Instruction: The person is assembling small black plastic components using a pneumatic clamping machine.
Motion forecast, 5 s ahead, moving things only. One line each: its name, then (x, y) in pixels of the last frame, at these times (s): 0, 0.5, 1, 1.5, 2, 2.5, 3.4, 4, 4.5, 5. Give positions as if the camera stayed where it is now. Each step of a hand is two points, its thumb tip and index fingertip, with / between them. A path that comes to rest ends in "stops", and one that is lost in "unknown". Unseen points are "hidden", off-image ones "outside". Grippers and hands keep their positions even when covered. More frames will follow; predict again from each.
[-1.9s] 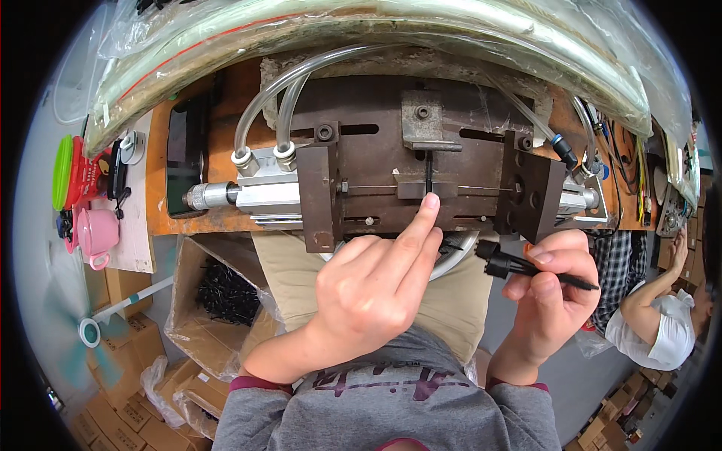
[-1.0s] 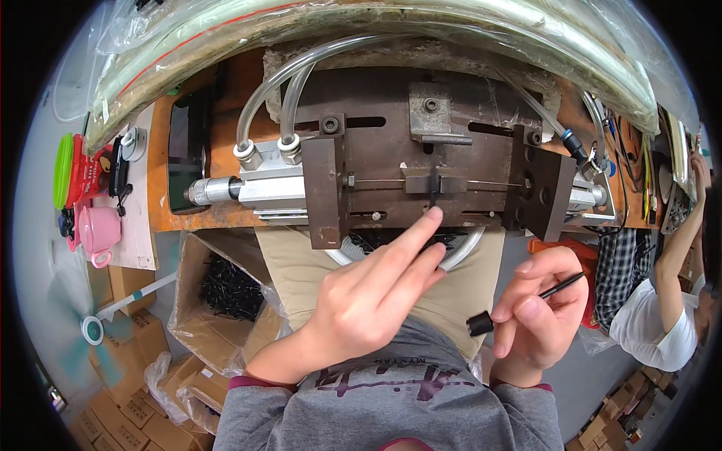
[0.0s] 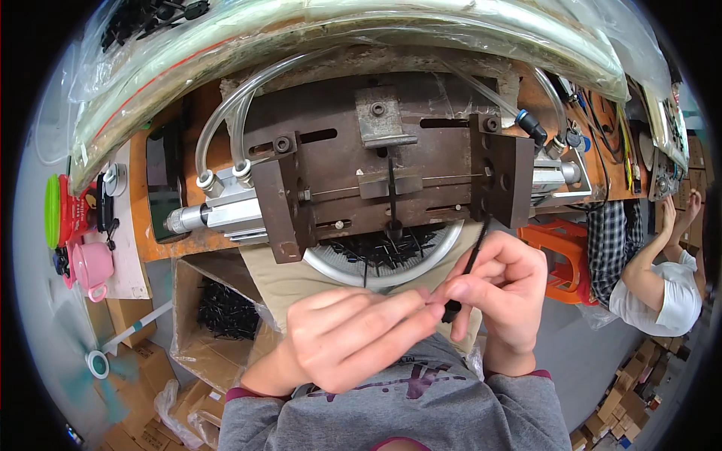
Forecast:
black plastic stem with cap: (468, 268) (385, 193) (392, 176) (402, 194) hidden hidden hidden hidden hidden hidden
black plastic stem with cap: hidden hidden hidden hidden outside outside (397, 177) (394, 177) (393, 196) hidden
large clear plastic bag: (124, 39) (124, 39) (124, 39) (124, 39) (124, 39) (124, 39) (124, 39) (124, 39) (124, 39) outside
left hand: (420, 325)/(431, 299) (400, 280)/(400, 256) (394, 256)/(396, 234) (404, 279)/(404, 260) (419, 320)/(428, 295) (407, 318)/(414, 293) (426, 393)/(444, 359) outside (248, 435)/(301, 373) (239, 185)/(237, 159)
right hand: (448, 278)/(459, 278) (469, 254)/(466, 231) (567, 248)/(555, 223) outside outside (526, 11)/outside (411, 253)/(403, 230) (403, 253)/(402, 238) (401, 276)/(404, 245) outside

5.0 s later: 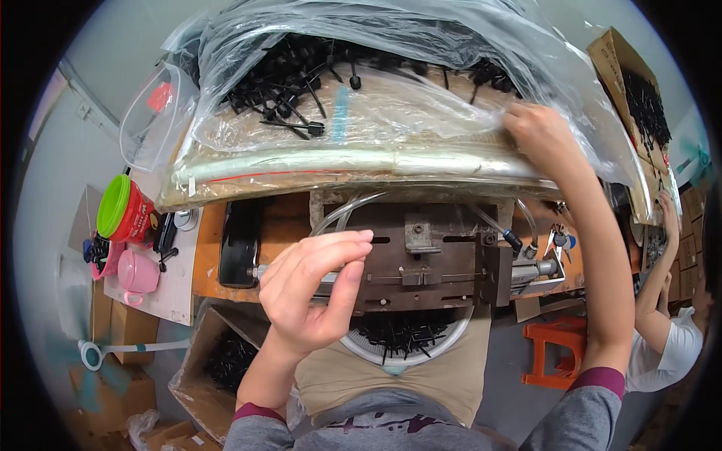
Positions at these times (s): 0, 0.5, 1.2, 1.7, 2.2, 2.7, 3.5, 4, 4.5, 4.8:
large clear plastic bag: (406, 73) (384, 57) (373, 46) (379, 56) stops
heap of black plastic stems: (333, 68) (333, 68) (333, 68) (364, 41) (372, 46) (371, 61) (375, 79) (381, 81) (395, 126) (395, 126)
black plastic stem with cap: hidden hidden hidden hidden hidden hidden hidden (430, 210) (430, 210) (405, 248)
left hand: (351, 259)/(359, 245) (297, 126)/(290, 112) (281, 110)/(268, 87) (275, 114)/(276, 105) (250, 115)/(262, 110) (245, 112)/(257, 108) (282, 164)/(290, 136) outside outside outside
right hand: (518, 125)/(517, 128) (410, 72)/(389, 51) (311, 19)/(322, 9) (243, 83)/(275, 30) (255, 91)/(278, 47) (276, 101)/(284, 64) (432, 103)/(401, 63) (449, 89)/(420, 49) (440, 289)/(440, 276) (420, 265)/(414, 250)

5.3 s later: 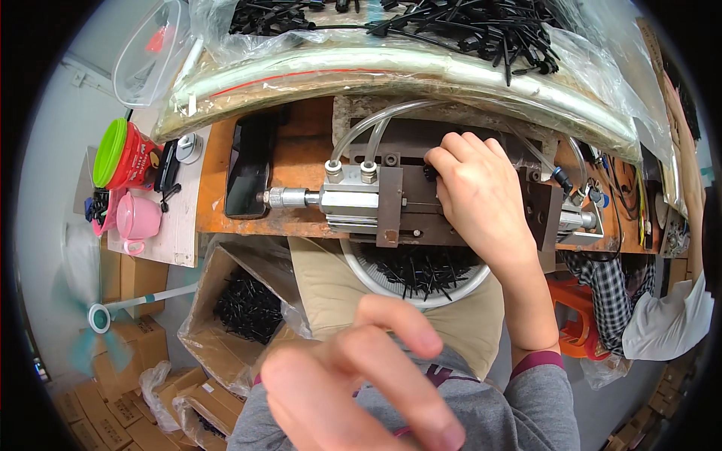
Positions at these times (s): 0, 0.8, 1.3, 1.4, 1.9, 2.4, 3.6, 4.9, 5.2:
black plastic stem with cap: (432, 171) (483, 229) (474, 220) (492, 218) (462, 208) (477, 231) (483, 306) (483, 293) (480, 290)
left hand: outside (408, 349)/outside (449, 351)/(449, 389) (440, 292)/(421, 289) (443, 67)/(443, 42) (467, 251)/(468, 231) (434, 357)/(449, 339) (440, 351)/(450, 330) (436, 346)/(448, 326)
right hand: (442, 175)/(438, 170) (474, 254)/(475, 233) (491, 251)/(495, 233) (501, 247)/(508, 230) (456, 252)/(458, 235) (455, 287)/(462, 274) (518, 248)/(503, 250) (502, 270)/(482, 268) (497, 269)/(477, 262)

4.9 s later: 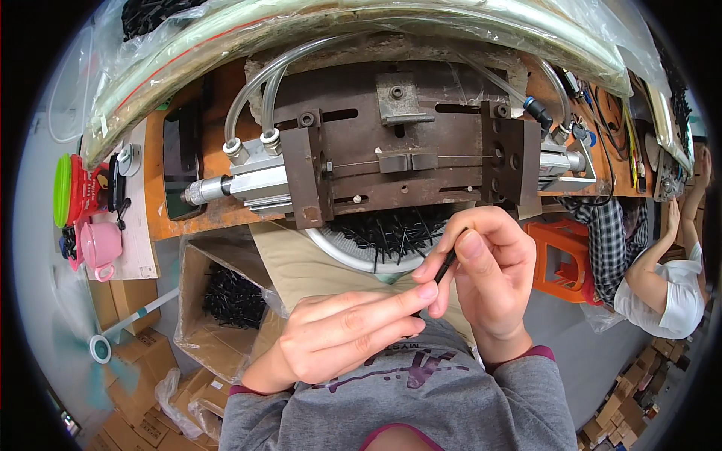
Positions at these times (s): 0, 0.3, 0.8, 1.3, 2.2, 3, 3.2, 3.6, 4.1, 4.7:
black plastic stem with cap: (440, 275) (437, 271) (440, 264) (441, 251) (410, 152) (410, 153) hidden hidden hidden hidden
black plastic stem with cap: hidden hidden hidden hidden outside (542, 65) (493, 154) (454, 177) (407, 153) (423, 158)
left hand: (407, 336)/(412, 314) (403, 330)/(409, 309) (406, 320)/(417, 302) (404, 308)/(419, 290) (406, 229)/(413, 206) (417, 238)/(419, 207) (405, 161)/(410, 115) outside unknown
right hand: (468, 238)/(440, 236) (461, 237)/(435, 229) (441, 252)/(445, 234) (448, 239)/(457, 217) outside (540, 118)/(555, 71) (501, 191)/(527, 163) (443, 240)/(451, 216) (418, 228)/(416, 208) (417, 232)/(416, 207)

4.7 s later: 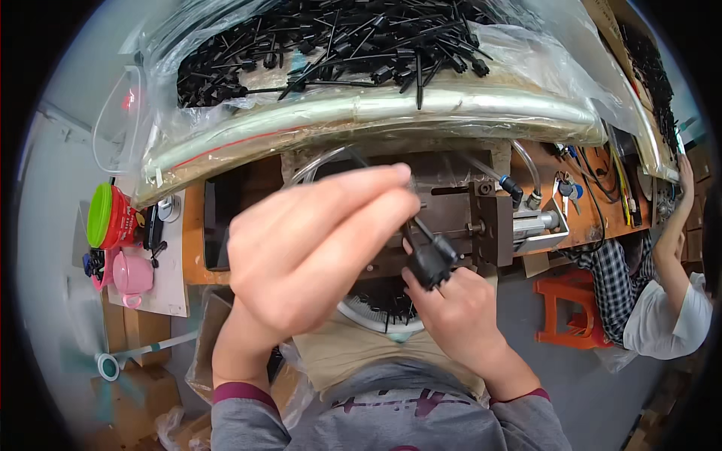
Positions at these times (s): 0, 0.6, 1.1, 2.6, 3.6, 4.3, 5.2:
heap of black plastic stems: (350, 45) (350, 45) (350, 45) (312, 37) (214, 98) stops
black plastic stem with cap: (411, 220) (366, 301) (344, 278) (410, 227) (411, 224) hidden hidden
black plastic stem with cap: hidden hidden hidden hidden hidden (402, 220) (411, 232)
black plastic stem with cap: hidden hidden hidden hidden hidden (453, 283) (468, 316)
black plastic stem with cap: hidden hidden hidden hidden hidden (470, 224) (498, 271)
black plastic stem with cap: hidden hidden hidden hidden hidden (441, 220) (505, 284)
left hand: (362, 211)/(387, 192) (364, 297)/(381, 274) (387, 322)/(372, 287) (417, 293)/(415, 277) (413, 290)/(411, 278) (400, 298)/(404, 267) (408, 297)/(416, 275)
right hand: (417, 293)/(416, 273) (426, 307)/(429, 283) (422, 300)/(419, 281) (385, 42)/(371, 25) (488, 9)/outside (438, 251)/(429, 224) (463, 296)/(475, 284)

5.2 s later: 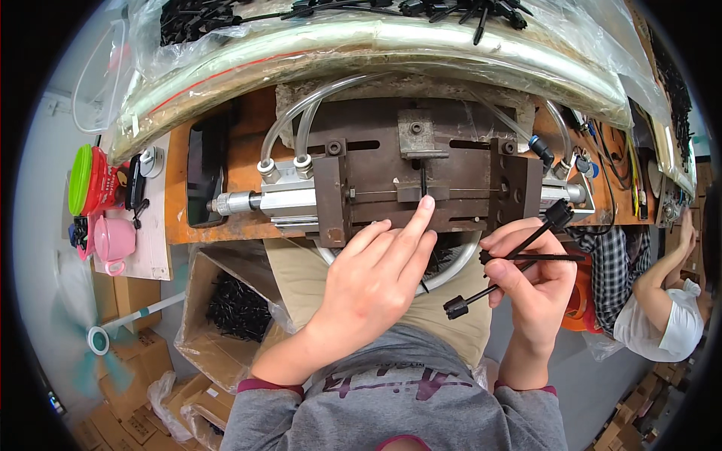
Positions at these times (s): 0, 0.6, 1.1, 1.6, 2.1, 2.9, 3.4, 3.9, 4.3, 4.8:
black plastic stem with cap: (491, 290) (496, 286) (454, 291) (424, 185) (423, 206) hidden hidden hidden hidden hidden
black plastic stem with cap: (528, 241) (544, 243) (570, 243) (548, 271) (473, 292) (424, 185) (421, 202) hidden hidden hidden
black plastic stem with cap: (530, 257) (540, 259) (563, 258) (544, 283) (486, 282) (515, 259) (487, 260) (464, 293) (464, 292) (472, 298)
left hand: (415, 260)/(427, 236) (412, 263)/(421, 237) (438, 346)/(451, 317) (418, 255)/(424, 235) (456, 337)/(465, 280) (419, 257)/(423, 235) (443, 316)/(453, 290) (443, 345)/(453, 317) (436, 344)/(450, 318) (435, 364)/(447, 338)
right hand: (482, 266)/(496, 253) (495, 261)/(510, 252) (520, 247)/(528, 233) (507, 246)/(520, 226) (485, 271)/(486, 234) (487, 264)/(497, 232) (465, 266)/(480, 275) (494, 246)/(471, 236) (494, 247)/(479, 250) (513, 245)/(490, 253)

